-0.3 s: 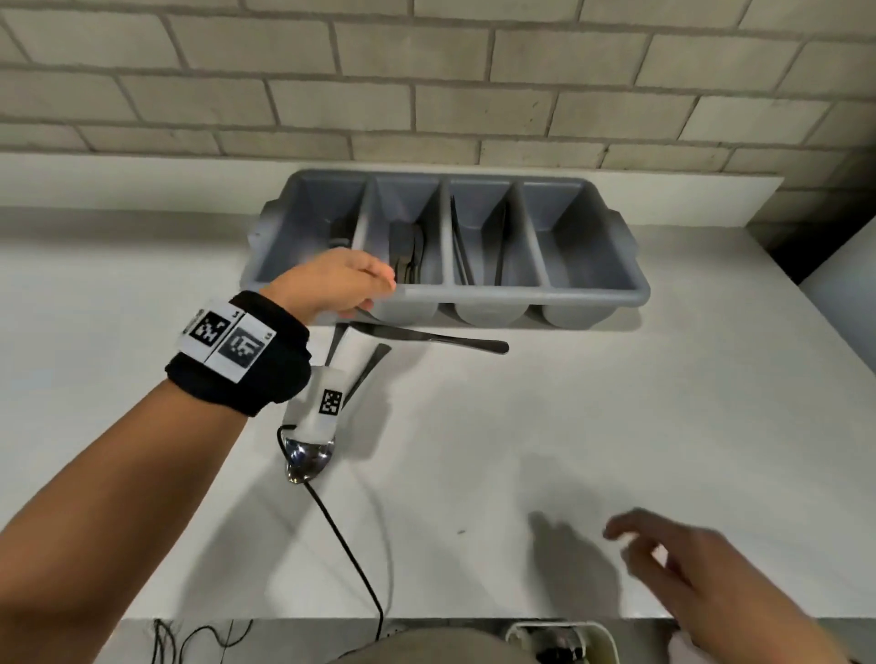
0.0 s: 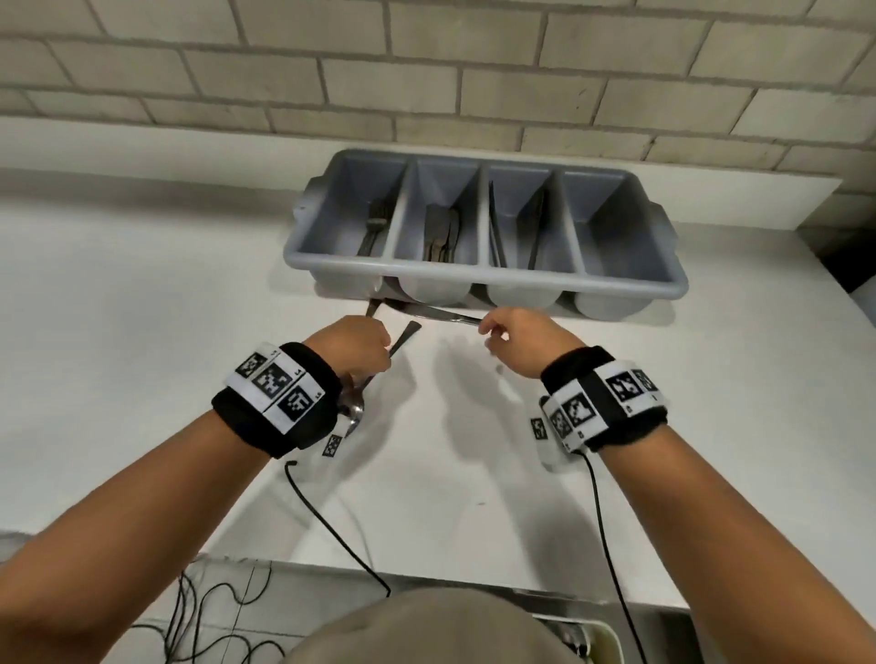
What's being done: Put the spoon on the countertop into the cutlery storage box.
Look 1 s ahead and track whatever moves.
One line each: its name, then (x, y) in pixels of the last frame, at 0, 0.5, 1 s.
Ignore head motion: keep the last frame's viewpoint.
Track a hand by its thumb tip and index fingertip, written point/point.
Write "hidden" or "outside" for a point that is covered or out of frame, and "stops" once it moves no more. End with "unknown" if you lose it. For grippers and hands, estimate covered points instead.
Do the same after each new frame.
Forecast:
metal table knife: (446, 316) (446, 316) (482, 346)
metal spoon: (386, 359) (384, 358) (407, 339)
left hand: (380, 359)/(381, 351) (362, 372)/(364, 374) (382, 333)/(399, 345)
right hand: (492, 339)/(477, 333) (498, 337)/(486, 322) (540, 369)/(532, 367)

